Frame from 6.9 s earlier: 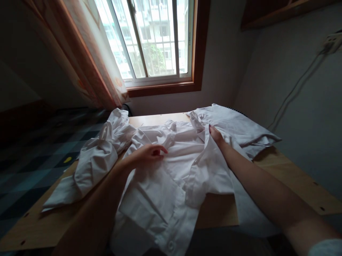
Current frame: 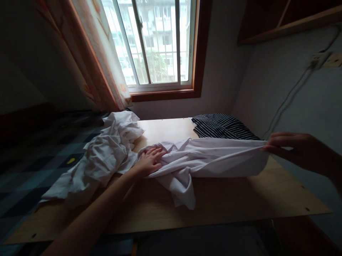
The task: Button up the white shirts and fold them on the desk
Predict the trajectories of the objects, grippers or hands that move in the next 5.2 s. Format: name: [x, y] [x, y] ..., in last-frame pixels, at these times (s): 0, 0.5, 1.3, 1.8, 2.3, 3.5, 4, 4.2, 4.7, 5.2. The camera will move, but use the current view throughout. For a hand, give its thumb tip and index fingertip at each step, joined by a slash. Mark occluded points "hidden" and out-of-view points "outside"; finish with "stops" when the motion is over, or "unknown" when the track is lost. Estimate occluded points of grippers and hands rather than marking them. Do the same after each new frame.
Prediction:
white shirt: [190, 162] [197, 170] [191, 163] [190, 168] [189, 177] [198, 186] stops
left hand: [159, 165]/[166, 153] [177, 171]/[185, 168] [142, 171]/[147, 172] [202, 195]/[203, 178] [139, 170]/[151, 186] [183, 153]/[189, 148] [189, 149]/[189, 149] [189, 149]/[190, 149] [190, 148]/[188, 151] [190, 149]/[188, 151]
right hand: [265, 150]/[271, 156] [246, 142]/[237, 137] [234, 161]/[233, 164] [220, 162]/[218, 166] [242, 167]/[250, 176] [190, 149]/[189, 151] [190, 145]/[190, 146] stops

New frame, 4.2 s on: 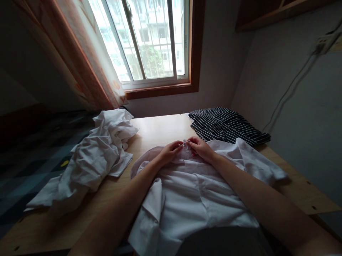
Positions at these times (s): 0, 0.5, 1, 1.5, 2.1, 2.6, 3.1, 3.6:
left hand: [184, 148]/[186, 147] [185, 146]/[184, 150] [185, 147]/[184, 150] [185, 148]/[184, 150] [186, 150]/[185, 151] [186, 150]/[182, 151] [172, 137]/[170, 141] [182, 149]/[186, 146]
right hand: [185, 143]/[187, 144] [184, 143]/[186, 145] [184, 144]/[186, 145] [184, 144]/[185, 146] [184, 146]/[185, 147] [184, 150]/[182, 147] [195, 136]/[196, 135] [198, 134]/[198, 133]

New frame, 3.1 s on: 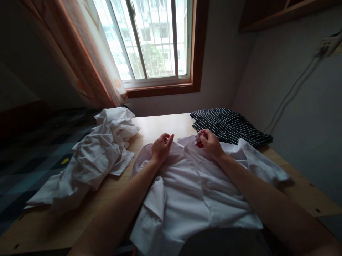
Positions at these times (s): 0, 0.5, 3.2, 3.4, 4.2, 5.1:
left hand: [174, 136]/[172, 140] [184, 149]/[189, 146] [197, 160]/[197, 158] [196, 161]/[196, 159] [190, 154]/[187, 158] [190, 152]/[186, 158]

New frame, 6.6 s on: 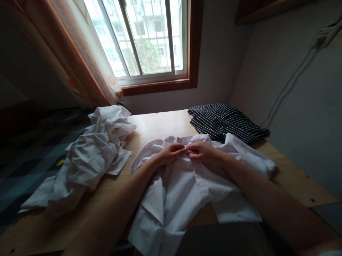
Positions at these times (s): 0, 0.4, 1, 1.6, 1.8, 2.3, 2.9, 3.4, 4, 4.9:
white shirt: [191, 177] [190, 175] [185, 160] [188, 164] [189, 165] [189, 162] [189, 162] [189, 162] [183, 151] [185, 161]
left hand: [188, 151]/[186, 156] [187, 152]/[182, 154] [179, 144]/[184, 137] [193, 156]/[193, 151] [191, 153]/[190, 150] [186, 148]/[188, 147] [183, 147]/[184, 149] [184, 147]/[186, 146] [167, 139]/[170, 136] [179, 150]/[185, 150]
right hand: [190, 156]/[190, 158] [193, 144]/[198, 147] [201, 128]/[200, 133] [201, 128]/[202, 133] [201, 128]/[202, 133] [201, 131]/[203, 133] [189, 139]/[189, 142] [187, 147]/[186, 148] [200, 128]/[200, 129] [186, 154]/[183, 144]

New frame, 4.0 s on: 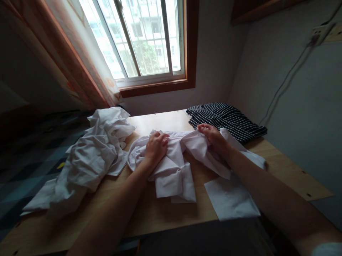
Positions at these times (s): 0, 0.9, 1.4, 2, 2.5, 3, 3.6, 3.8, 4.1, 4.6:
white shirt: [182, 151] [184, 160] [188, 154] [189, 154] [188, 159] [188, 159] [187, 155] [186, 151] [186, 150] [188, 147]
left hand: [167, 139]/[169, 137] [178, 149]/[184, 149] [184, 145]/[186, 144] [185, 148]/[186, 145] [185, 148]/[185, 150] [186, 150]/[185, 152] [180, 140]/[179, 144] [175, 137]/[174, 143] [174, 140]/[167, 140] [148, 135]/[144, 131]
right hand: [197, 127]/[198, 128] [185, 153]/[182, 143] [191, 138]/[193, 141] [191, 138]/[192, 142] [186, 150]/[183, 146] [185, 151]/[186, 150] [188, 142]/[190, 144] [194, 135]/[197, 136] [209, 123]/[214, 126] [214, 118]/[215, 120]

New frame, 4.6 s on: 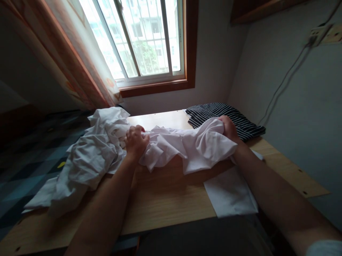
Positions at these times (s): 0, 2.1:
right hand: [212, 118]/[214, 119] [189, 135]/[185, 131]

